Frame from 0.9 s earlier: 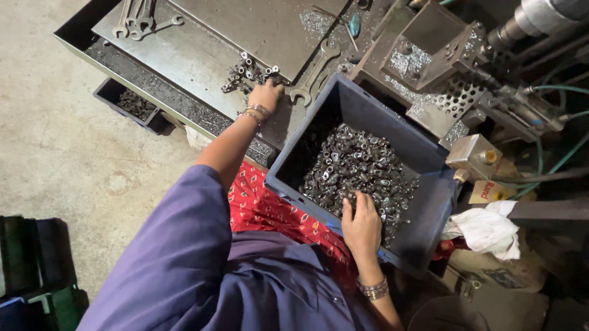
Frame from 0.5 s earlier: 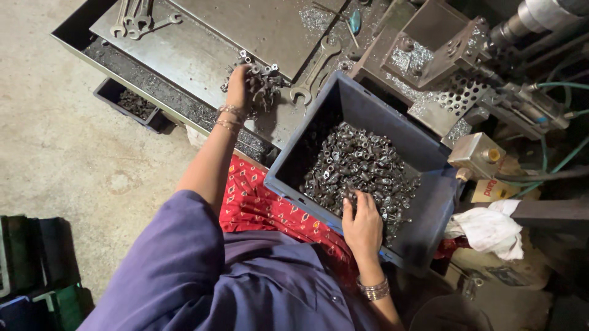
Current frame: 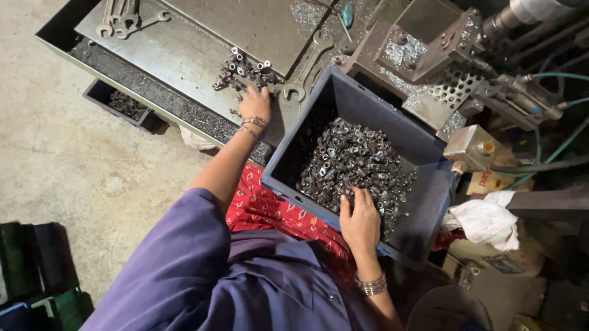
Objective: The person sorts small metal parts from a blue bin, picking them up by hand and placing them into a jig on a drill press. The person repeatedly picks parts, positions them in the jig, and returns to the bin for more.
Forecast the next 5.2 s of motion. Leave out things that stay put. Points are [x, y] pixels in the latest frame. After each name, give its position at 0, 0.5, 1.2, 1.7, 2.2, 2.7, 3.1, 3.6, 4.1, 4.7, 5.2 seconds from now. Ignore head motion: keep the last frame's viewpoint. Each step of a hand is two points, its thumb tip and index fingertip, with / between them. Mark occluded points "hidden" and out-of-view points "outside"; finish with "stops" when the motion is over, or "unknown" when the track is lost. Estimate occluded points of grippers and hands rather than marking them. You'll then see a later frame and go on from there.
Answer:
handful of small metal parts: [255, 90] [268, 85] [257, 97] [314, 182] [315, 171] [318, 164] [319, 166] stops
small dark metal part: [349, 193] [345, 191] [341, 193] [341, 192] [404, 128] [453, 73] [433, 118] [457, 63] [464, 60] [464, 60] hidden
left hand: [264, 94]/[264, 88] [276, 89]/[279, 82] [242, 84]/[253, 77] [311, 191]/[323, 185] [311, 186]/[318, 179] [313, 178]/[319, 171] [312, 181]/[320, 174] [311, 180]/[317, 172] [310, 181]/[319, 172] [312, 181]/[325, 162] [316, 179]/[326, 144]
right hand: [344, 196]/[351, 189] [342, 195]/[350, 188] [338, 197]/[345, 187] [338, 199]/[344, 190] [413, 127]/[413, 122] [473, 54]/[456, 65] [446, 110]/[433, 106] [461, 58]/[462, 61] [466, 118]/[483, 108] [473, 165]/[475, 148] [404, 174]/[410, 154]

